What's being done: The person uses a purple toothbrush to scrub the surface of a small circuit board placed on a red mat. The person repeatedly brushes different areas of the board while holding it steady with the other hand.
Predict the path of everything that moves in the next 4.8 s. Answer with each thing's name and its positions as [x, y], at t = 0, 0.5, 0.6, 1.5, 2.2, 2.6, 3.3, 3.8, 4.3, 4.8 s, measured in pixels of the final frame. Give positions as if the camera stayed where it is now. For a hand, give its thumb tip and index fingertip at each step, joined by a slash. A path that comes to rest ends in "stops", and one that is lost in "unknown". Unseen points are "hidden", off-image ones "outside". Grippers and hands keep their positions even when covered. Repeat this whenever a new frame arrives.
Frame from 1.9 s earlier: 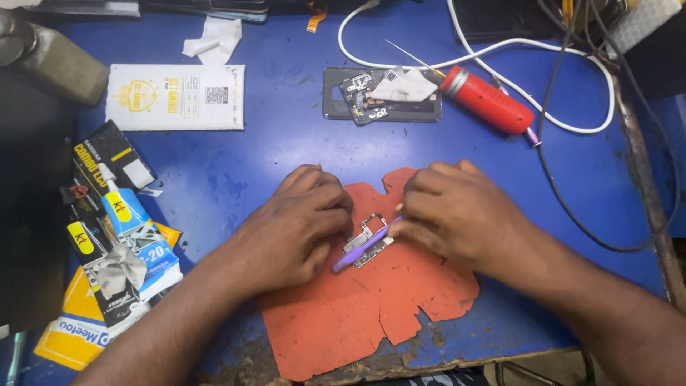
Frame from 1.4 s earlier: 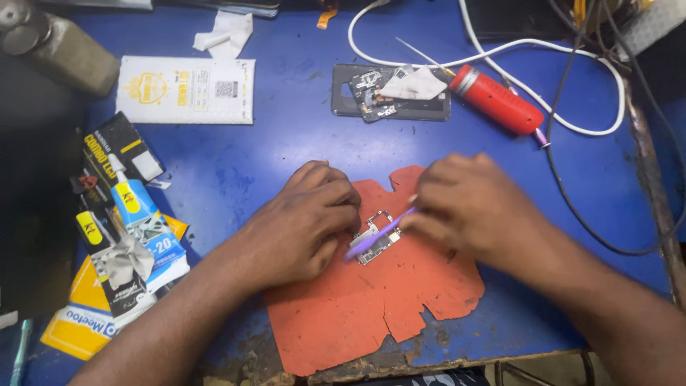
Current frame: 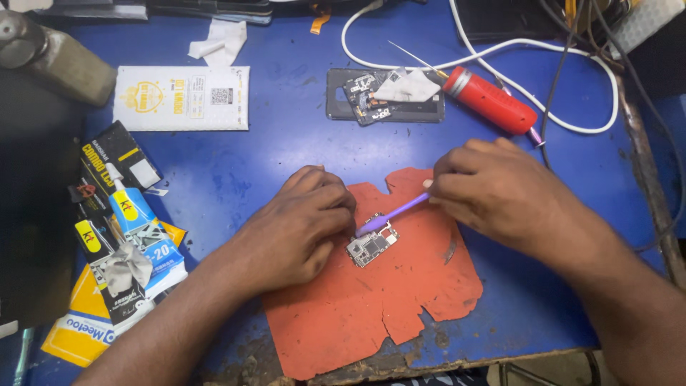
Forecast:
purple toothbrush: [411, 205] [399, 219] [411, 203] [418, 210] [413, 214] [396, 228] [402, 232] [415, 223] [409, 227] [397, 229]
right hand: [433, 210]/[430, 199] [443, 217]/[426, 212] [443, 195]/[429, 194] [456, 197]/[437, 198] [451, 204]/[435, 205] [450, 215]/[434, 211] [453, 217]/[435, 216] [456, 211]/[432, 208] [448, 219]/[439, 218] [450, 219]/[428, 215]

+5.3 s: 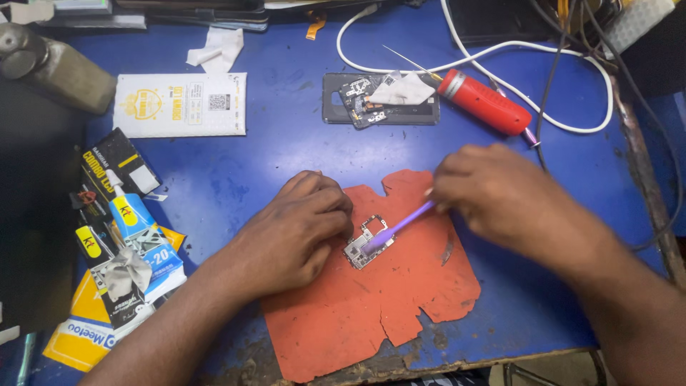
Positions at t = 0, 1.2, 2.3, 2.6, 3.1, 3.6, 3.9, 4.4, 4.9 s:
purple toothbrush: [415, 214] [327, 192] [322, 225] [321, 220] [325, 219] [312, 210] [315, 209] [305, 206] [323, 217]
small silver circuit board: [369, 242] [377, 220] [379, 231] stops
left hand: [323, 246]/[341, 237] [308, 204]/[304, 192] [313, 229]/[324, 228] [315, 226]/[325, 226] [307, 234]/[327, 222] [297, 230]/[324, 219] [300, 228]/[323, 216] [299, 222]/[314, 219] [304, 239]/[331, 220]
right hand: [443, 206]/[424, 205] [394, 240]/[389, 199] [411, 245]/[376, 211] [425, 223]/[379, 213] [419, 225]/[380, 215] [415, 214]/[389, 205] [416, 201]/[410, 190] [414, 207]/[410, 193] [413, 208]/[408, 193]

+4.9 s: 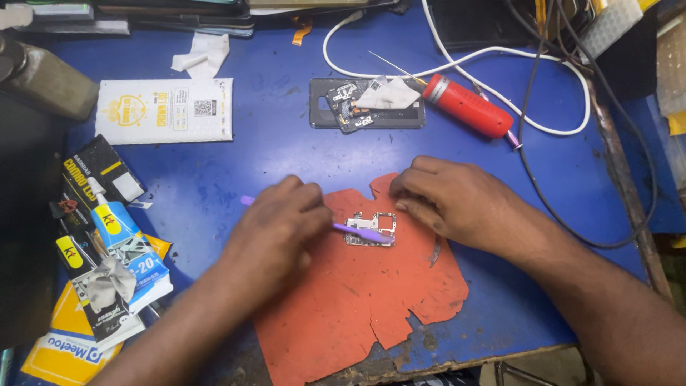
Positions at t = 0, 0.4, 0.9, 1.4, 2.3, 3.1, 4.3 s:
purple toothbrush: [314, 220] [298, 211] [305, 220] [317, 228] [313, 228] [298, 225] [312, 223]
left hand: [295, 242]/[322, 223] [292, 226]/[309, 221] [289, 238]/[310, 228] [306, 243]/[321, 235] [304, 253]/[320, 234] [282, 252]/[304, 235] [288, 236]/[312, 224]
right hand: [403, 210]/[398, 195] [403, 211]/[399, 196] [410, 223]/[378, 213] [399, 221]/[379, 212] [395, 223]/[379, 212] [400, 221]/[377, 210] [397, 227]/[372, 218]

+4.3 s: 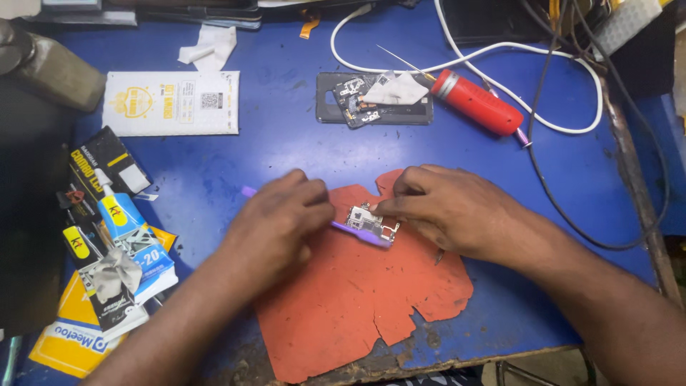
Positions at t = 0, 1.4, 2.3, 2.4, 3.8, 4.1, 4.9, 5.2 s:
purple toothbrush: [316, 218] [303, 204] [299, 202] [309, 209] [298, 205] [298, 206] [320, 223] [312, 219]
left hand: [292, 231]/[316, 219] [298, 224]/[316, 212] [293, 222]/[307, 212] [301, 222]/[317, 215] [292, 231]/[308, 218] [293, 229]/[307, 217] [308, 233]/[326, 223] [309, 235]/[325, 226]
right hand: [402, 224]/[376, 214] [397, 223]/[374, 213] [415, 228]/[373, 220] [399, 229]/[372, 219] [397, 244]/[387, 216] [399, 244]/[386, 218] [414, 223]/[375, 219] [415, 222]/[375, 222]

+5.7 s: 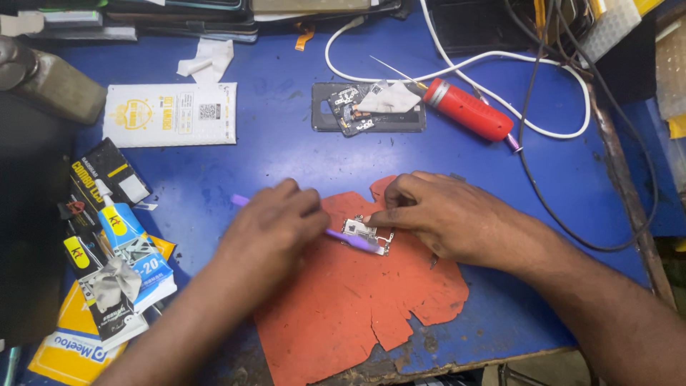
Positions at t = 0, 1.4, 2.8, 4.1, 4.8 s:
purple toothbrush: [307, 225] [303, 221] [298, 214] [304, 221] [315, 230]

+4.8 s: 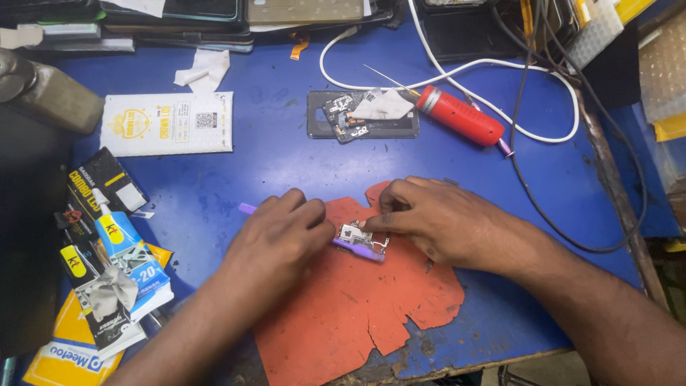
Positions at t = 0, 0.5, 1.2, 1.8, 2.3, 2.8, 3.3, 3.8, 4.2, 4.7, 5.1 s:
purple toothbrush: [312, 234] [289, 215] [296, 221] [292, 218] [298, 229] outside outside outside outside outside outside
left hand: [301, 241]/[310, 235] [292, 241]/[303, 227] [295, 240]/[309, 229] [301, 234]/[307, 227] [301, 242]/[313, 235] outside [18, 130]/outside [13, 122]/outside [9, 127]/outside [9, 137]/outside [17, 138]/outside

